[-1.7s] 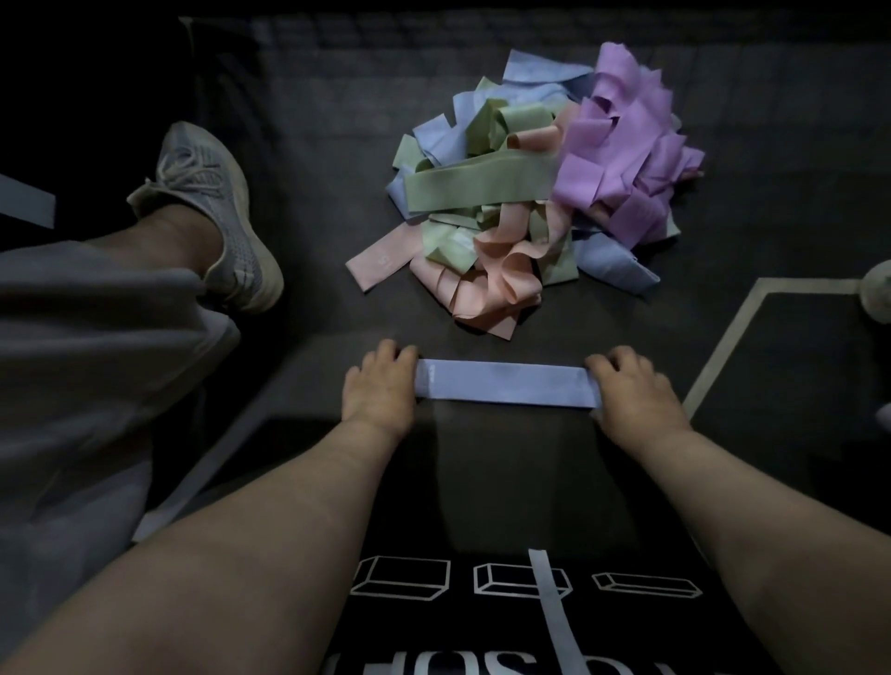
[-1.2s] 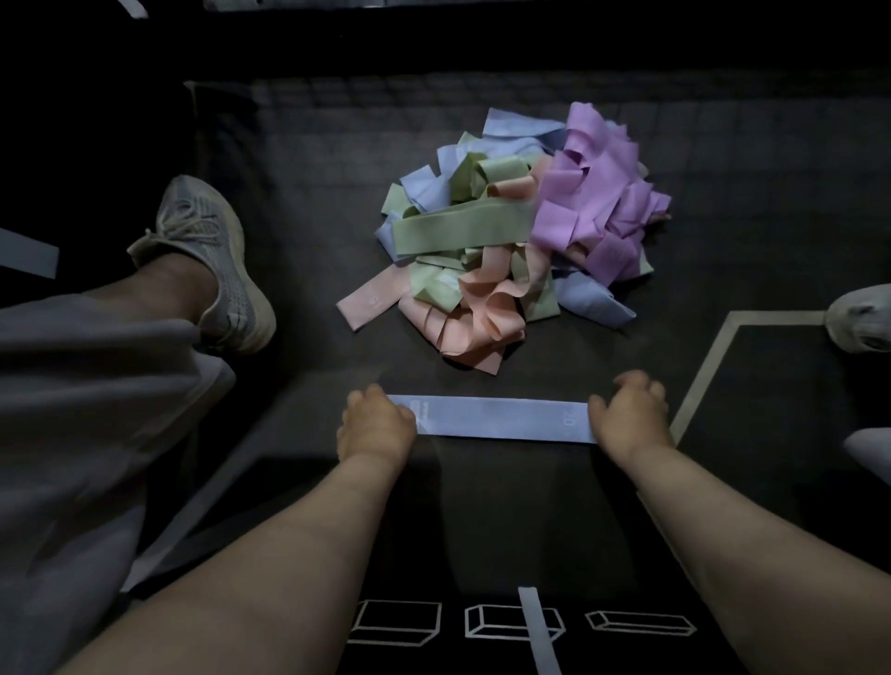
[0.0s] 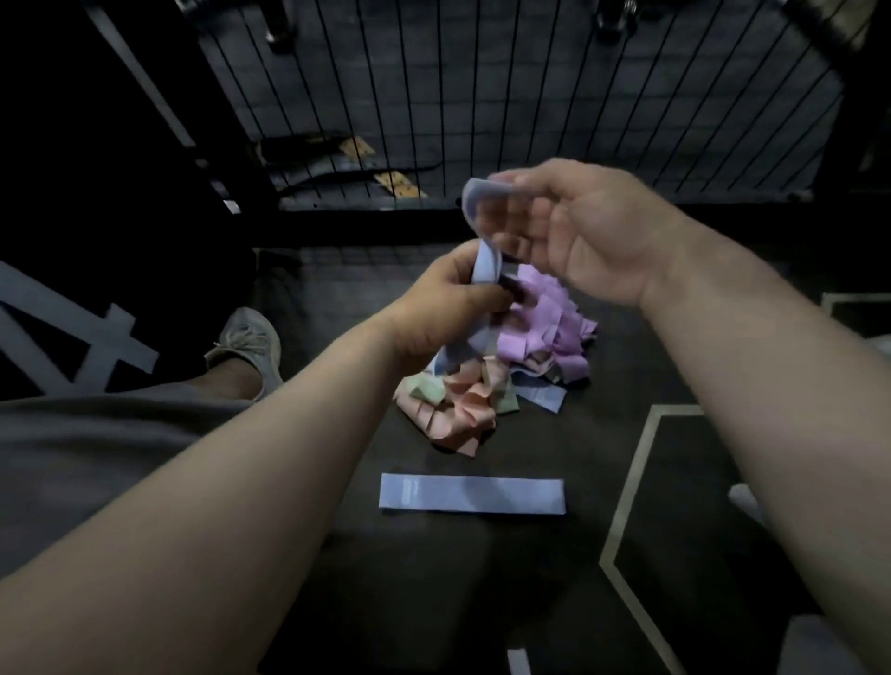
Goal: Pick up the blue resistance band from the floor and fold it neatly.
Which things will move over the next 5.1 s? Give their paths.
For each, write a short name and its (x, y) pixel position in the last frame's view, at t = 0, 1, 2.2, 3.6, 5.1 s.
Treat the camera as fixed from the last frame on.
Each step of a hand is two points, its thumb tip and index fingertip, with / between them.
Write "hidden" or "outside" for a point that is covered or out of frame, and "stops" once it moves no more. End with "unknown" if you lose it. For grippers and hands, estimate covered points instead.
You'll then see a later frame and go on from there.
blue resistance band: (484, 262) (551, 268) (500, 339) (480, 454) (472, 493)
left hand: (515, 306)/(519, 276) (382, 398)/(394, 357) (271, 301)/(283, 258) (385, 449)/(385, 435) (402, 507)/(391, 467)
right hand: (517, 189)/(482, 195) (773, 138)/(725, 120) (731, 384)/(689, 311) (555, 461)/(552, 451) (558, 517)/(540, 472)

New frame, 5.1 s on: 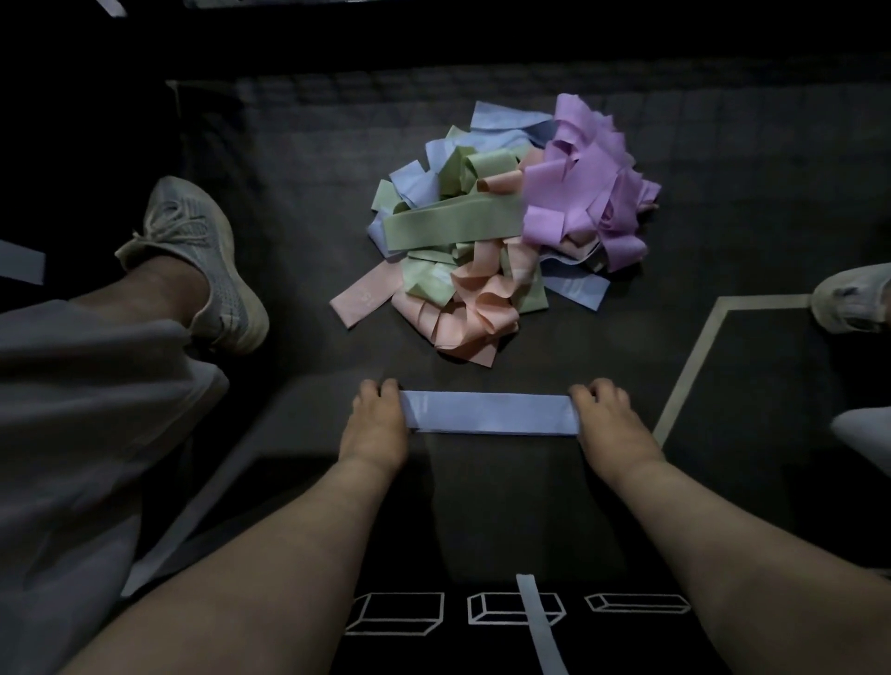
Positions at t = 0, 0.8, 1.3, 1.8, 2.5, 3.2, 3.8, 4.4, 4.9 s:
blue resistance band: (574, 284) (574, 284) (559, 286) (686, 139) hidden hidden (586, 133) (503, 399) (492, 414)
left hand: (409, 429)/(392, 383) (490, 307)/(466, 282) (520, 303)/(505, 279) (544, 248)/(533, 222) unknown
right hand: (590, 436)/(571, 385) (566, 283)/(567, 276) (562, 295)/(592, 282) (691, 140)/(700, 113) unknown

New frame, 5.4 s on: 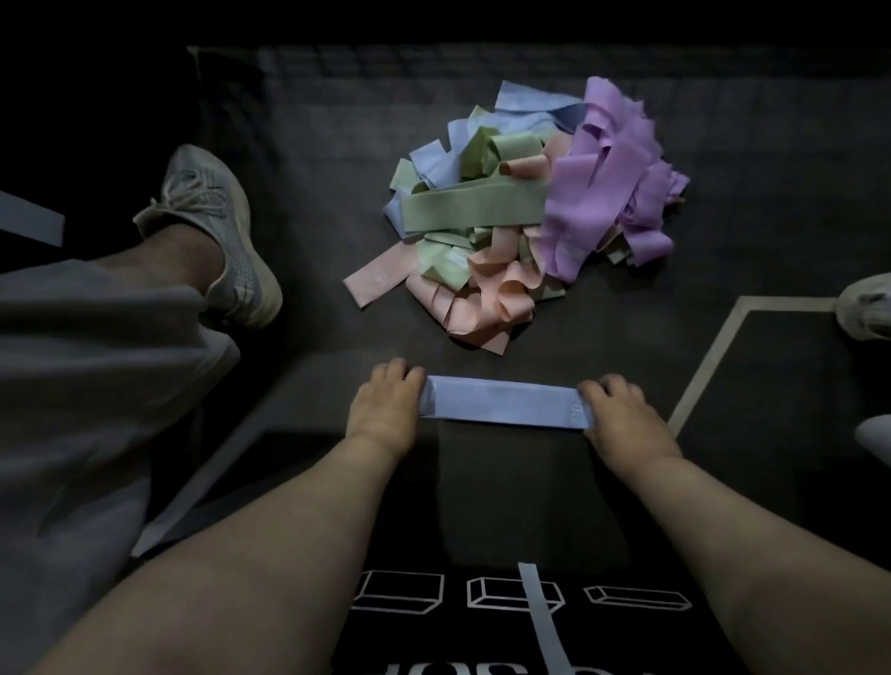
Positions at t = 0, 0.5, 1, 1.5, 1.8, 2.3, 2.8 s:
blue resistance band: (436, 161) (436, 161) (436, 161) (440, 158) (399, 88) (451, 16) outside
left hand: (415, 410)/(422, 365) (408, 402)/(386, 394) (437, 167)/(447, 168) (448, 164)/(431, 181) (388, 95)/(390, 85) outside (375, 283)/(464, 206)
right hand: (588, 427)/(581, 384) (586, 406)/(622, 408) (532, 219)/(527, 191) (514, 215)/(508, 171) (531, 222)/(524, 183) outside unknown

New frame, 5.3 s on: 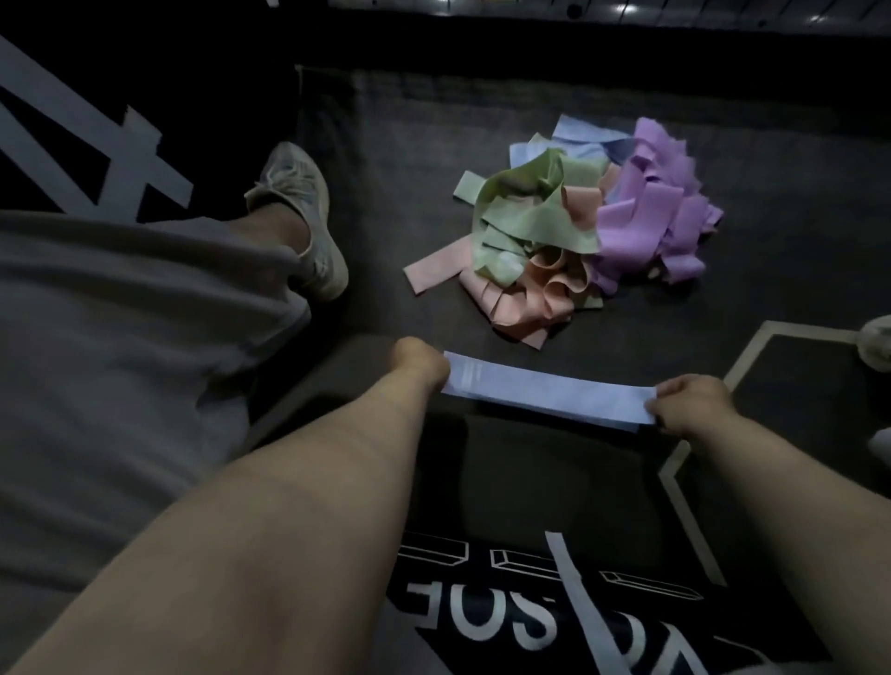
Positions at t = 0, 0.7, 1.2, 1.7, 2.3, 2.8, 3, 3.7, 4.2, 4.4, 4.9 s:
blue resistance band: (590, 132) (590, 132) (590, 132) (590, 132) (590, 132) (590, 132) (621, 141) (667, 62) outside outside outside
left hand: (434, 364)/(435, 361) (466, 399)/(478, 349) (451, 368)/(428, 363) (464, 298)/(445, 294) (588, 194)/(588, 185) (593, 187)/(589, 178) (590, 185)/(590, 164) (723, 81)/(719, 32) (695, 189)/(742, 82) (848, 130)/outside (791, 276)/(772, 236)
right hand: (646, 407)/(648, 398) (609, 425)/(605, 375) (629, 410)/(650, 414) (643, 312)/(662, 293) (629, 212)/(652, 195) (639, 210)/(651, 194) (666, 176)/(666, 171) outside unknown

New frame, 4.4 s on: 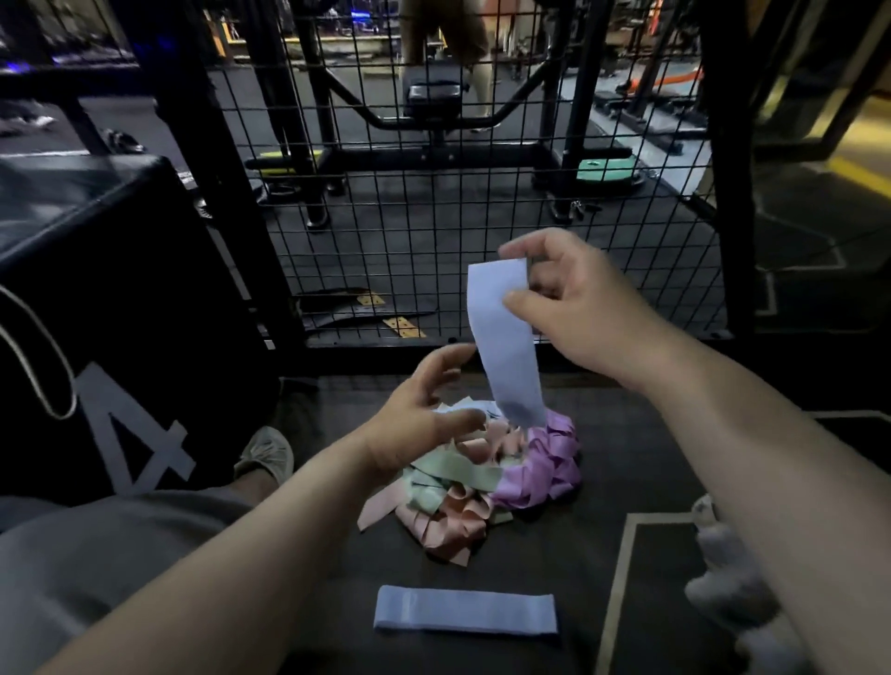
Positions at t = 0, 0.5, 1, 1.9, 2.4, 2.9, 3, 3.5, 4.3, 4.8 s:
blue resistance band: (507, 341) (523, 351) (504, 365) (471, 370) (474, 497) (471, 572) (476, 583) (473, 610) (472, 616) (474, 619)
left hand: (482, 417)/(479, 356) (468, 463)/(459, 451) (374, 463)/(400, 406) (322, 371)/(342, 378) (366, 470)/(366, 470) (376, 561)/(367, 564) (383, 584)/(377, 581) (384, 594)/(378, 588) (397, 602)/(366, 588) (400, 606)/(382, 614)
right hand: (508, 290)/(502, 255) (620, 246)/(613, 216) (646, 335)/(626, 303) (620, 358)/(619, 358) (572, 473)/(569, 468) (546, 550)/(547, 552) (548, 565)/(551, 565) (547, 603)/(554, 605) (536, 608)/(568, 604) (532, 604)/(554, 620)

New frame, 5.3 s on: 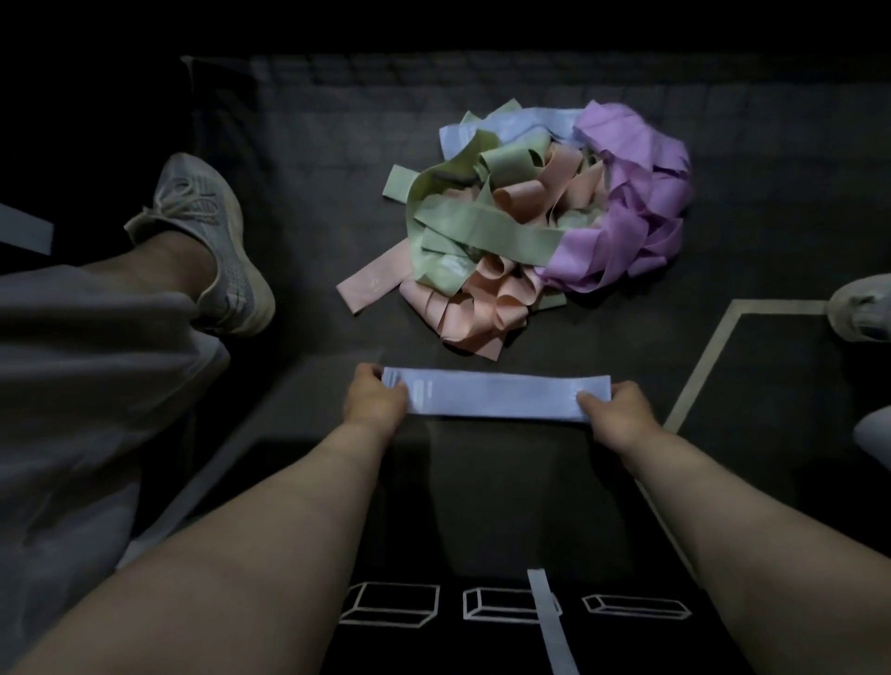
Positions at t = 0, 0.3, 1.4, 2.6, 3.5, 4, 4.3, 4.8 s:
blue resistance band: (518, 124) (518, 124) (518, 124) outside hidden (418, 252) (468, 324) (498, 395)
left hand: (400, 383)/(386, 375) (418, 357)/(377, 349) (495, 171)/(492, 143) outside unknown
right hand: (576, 393)/(591, 398) (591, 347)/(628, 338) (527, 137)/(534, 105) (556, 42)/outside unknown

